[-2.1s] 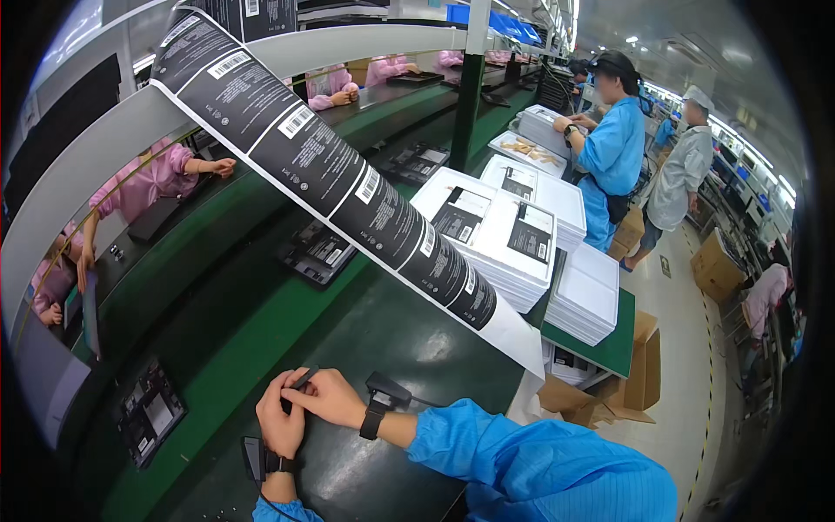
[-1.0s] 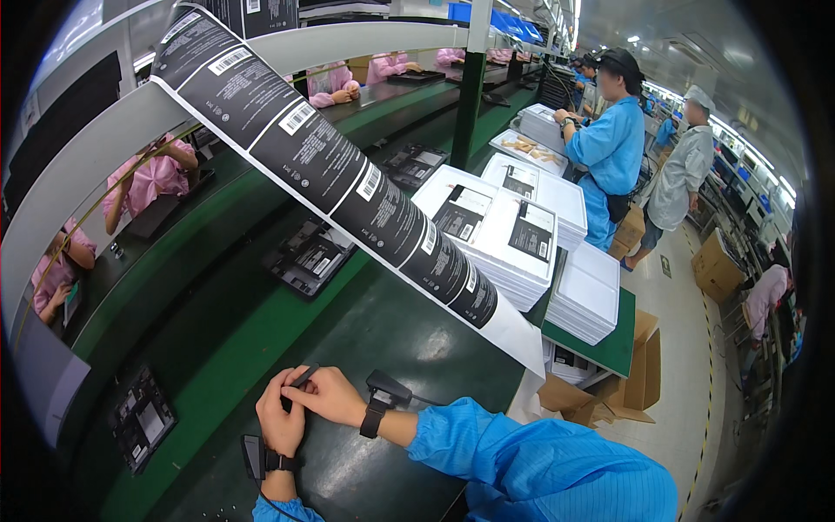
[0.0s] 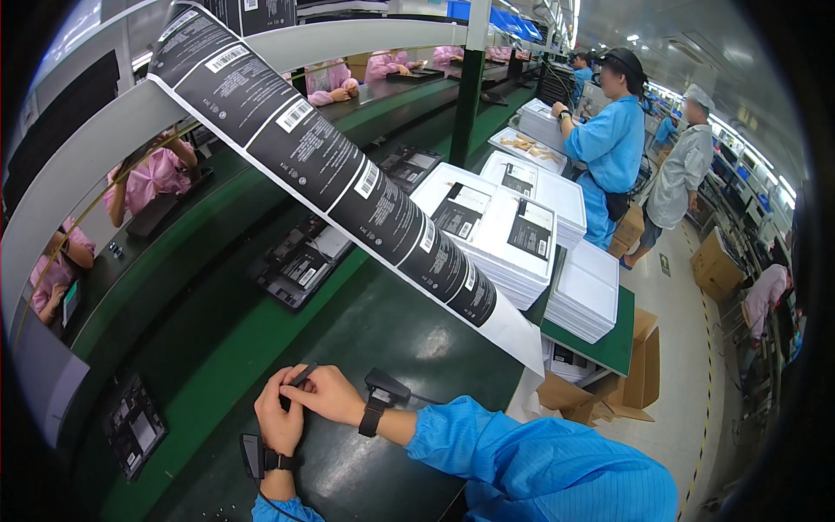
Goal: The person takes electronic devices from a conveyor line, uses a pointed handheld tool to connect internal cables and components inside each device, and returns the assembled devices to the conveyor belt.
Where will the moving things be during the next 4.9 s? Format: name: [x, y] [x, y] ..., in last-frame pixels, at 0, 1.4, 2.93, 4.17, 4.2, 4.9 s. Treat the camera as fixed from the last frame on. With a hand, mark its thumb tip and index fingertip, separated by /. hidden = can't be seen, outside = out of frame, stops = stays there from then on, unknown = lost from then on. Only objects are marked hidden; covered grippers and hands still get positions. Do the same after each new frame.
black tweezers: [301, 376] [303, 383] [313, 365] [412, 438] [419, 438] [431, 520]
open black electronic device: [301, 261] [301, 261] [261, 295] outside outside outside
right hand: [284, 389]/[288, 383] [285, 391]/[284, 390] [293, 369]/[294, 372] [400, 445]/[392, 444] [410, 444]/[402, 442] outside

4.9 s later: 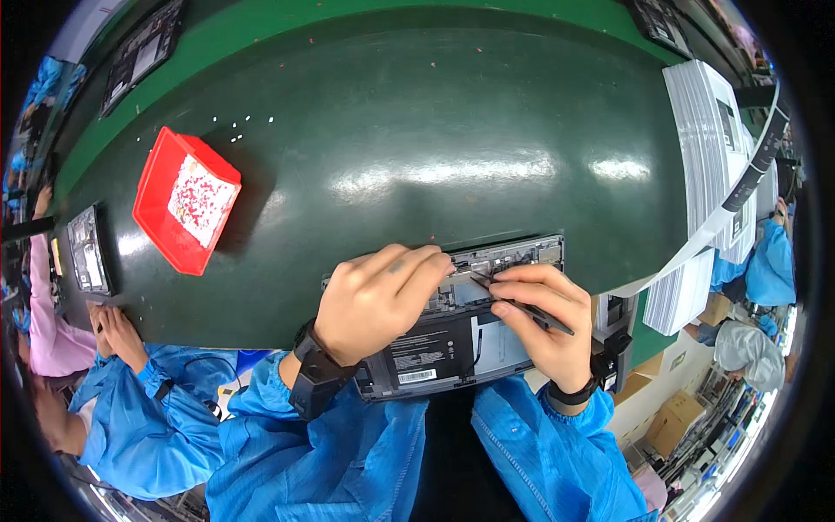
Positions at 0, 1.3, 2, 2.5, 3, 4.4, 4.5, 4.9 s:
black tweezers: [524, 305] [503, 302] [524, 300] [534, 305] [528, 304] [524, 299] [523, 299] [521, 292]
left hand: [434, 274]/[438, 262] [430, 291]/[434, 269] [323, 255]/[331, 247] [158, 225]/[162, 210] [184, 238]/[179, 230] [436, 287]/[441, 268] [433, 288]/[438, 269] [430, 288]/[434, 273]
right hand: [496, 307]/[498, 284] [471, 299]/[479, 283] [492, 298]/[504, 283] [504, 300]/[515, 290] [498, 299]/[509, 288] [489, 295]/[497, 282] [490, 295]/[498, 282] [486, 287]/[490, 273]

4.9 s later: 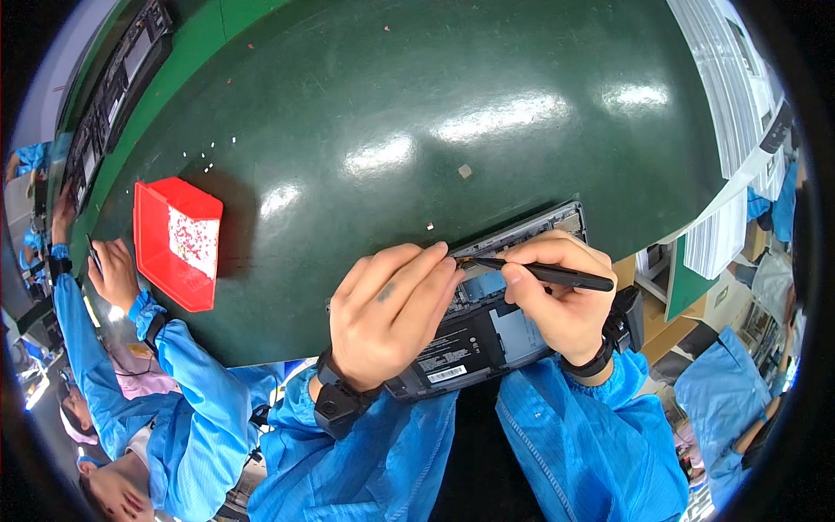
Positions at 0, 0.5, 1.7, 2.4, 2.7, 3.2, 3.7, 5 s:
black tweezers: [545, 273] [543, 272] [546, 268] [524, 286] [521, 290] [534, 280] [619, 262] outside
open black electronic device: [463, 308] [463, 307] [459, 311] [464, 307] [463, 309] [457, 313] [464, 312] outside
left hand: [445, 279]/[445, 265] [444, 275]/[441, 264] [442, 285]/[452, 264] [437, 293]/[447, 270] [436, 290]/[446, 270] [435, 293]/[444, 271] [353, 357]/[341, 337] outside
right hand: [505, 271]/[507, 256] [503, 269]/[505, 254] [508, 267]/[516, 250] [488, 285]/[490, 265] [485, 287]/[488, 269] [497, 271]/[501, 258] [599, 267]/[600, 246] outside

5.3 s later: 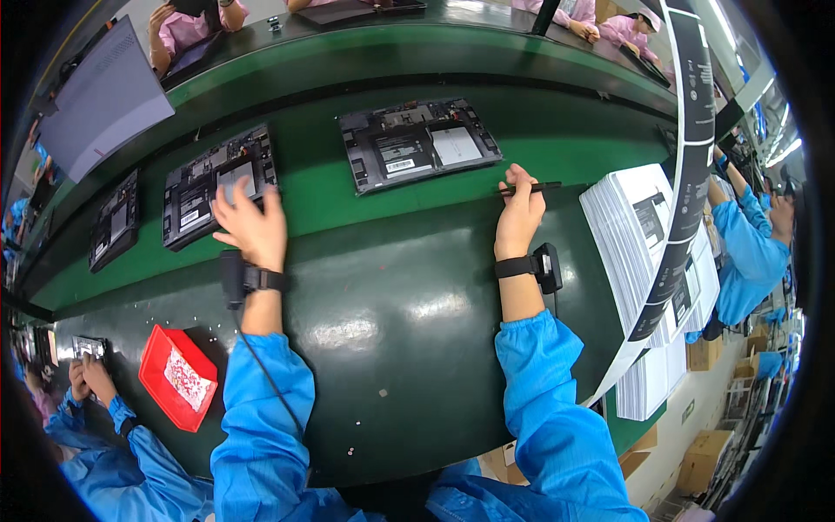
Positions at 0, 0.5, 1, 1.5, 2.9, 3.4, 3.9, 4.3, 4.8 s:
black tweezers: [528, 188] [530, 172] [561, 273] [571, 400] [445, 443] [434, 441] [434, 443] [449, 442] [446, 439]
open black electronic device: [219, 185] [190, 221] stops
open black electronic device: [419, 144] [412, 147] [405, 254] [374, 426] [378, 460] stops
left hand: [270, 191]/[241, 179] [366, 182]/[340, 168] [336, 306]/[332, 289] [349, 415]/[340, 404] [378, 428]/[377, 419] [377, 430]/[378, 420] [376, 430]/[377, 420] [343, 431]/[346, 424] [183, 384]/[173, 372]
right hand: [528, 174]/[512, 170] [523, 159]/[507, 161] [566, 257]/[541, 254] [588, 393]/[552, 382] [413, 443]/[419, 426] [404, 437]/[410, 426] [403, 441]/[408, 429] [417, 436]/[424, 426] [416, 432]/[423, 425]

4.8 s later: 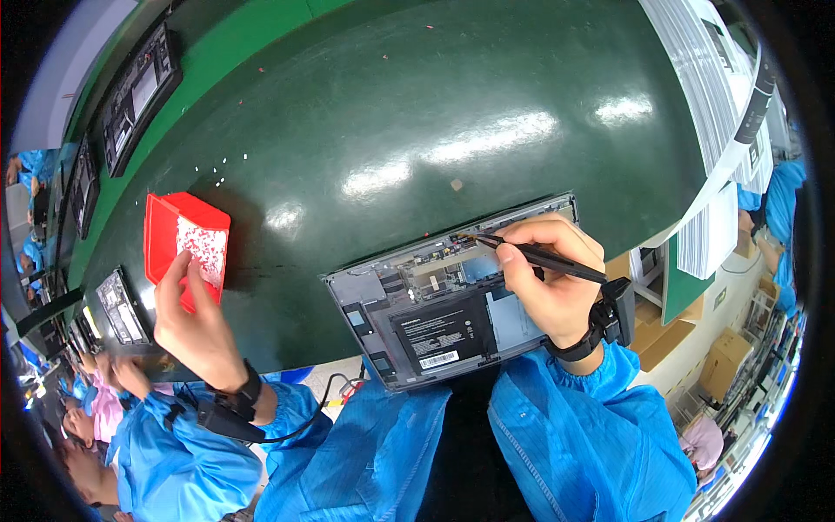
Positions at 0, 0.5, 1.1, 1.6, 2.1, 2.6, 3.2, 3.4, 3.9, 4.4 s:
black tweezers: [543, 257] [541, 253] [548, 244] [543, 242] [544, 242] [543, 240] [531, 254] [526, 255] [521, 261] [519, 265]
left hand: [192, 264]/[179, 256] [438, 251]/[438, 230] [451, 252]/[447, 236] [447, 249]/[445, 235] [442, 241]/[434, 229] [439, 268]/[459, 235] [443, 270]/[455, 244] [446, 268]/[452, 244] [442, 268]/[448, 246] [438, 267]/[448, 245]
right hand: [501, 249]/[510, 238] [499, 249]/[504, 235] [501, 243]/[503, 229] [498, 241]/[500, 227] [498, 240]/[500, 226] [498, 237]/[501, 225] [489, 250]/[492, 233] [484, 253]/[488, 236] [480, 256]/[485, 239] [477, 255]/[482, 240]

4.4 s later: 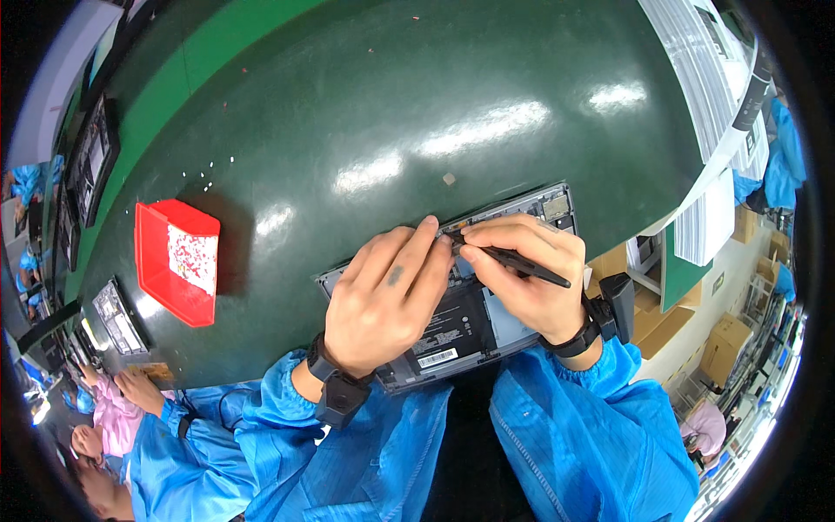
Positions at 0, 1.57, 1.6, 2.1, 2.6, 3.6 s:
black tweezers: [514, 261] [560, 99] [555, 75] [574, 7] hidden hidden
open black electronic device: [451, 291] [411, 170] [409, 143] [227, 15] stops
left hand: [431, 265]/[440, 244] [344, 267]/[307, 201] [329, 233]/[301, 172] [261, 41]/[236, 37] [420, 368]/[419, 363] [384, 347]/[395, 341]
right hand: [471, 252]/[475, 237] [589, 106]/[571, 100] [581, 77]/[564, 73] outside outside outside

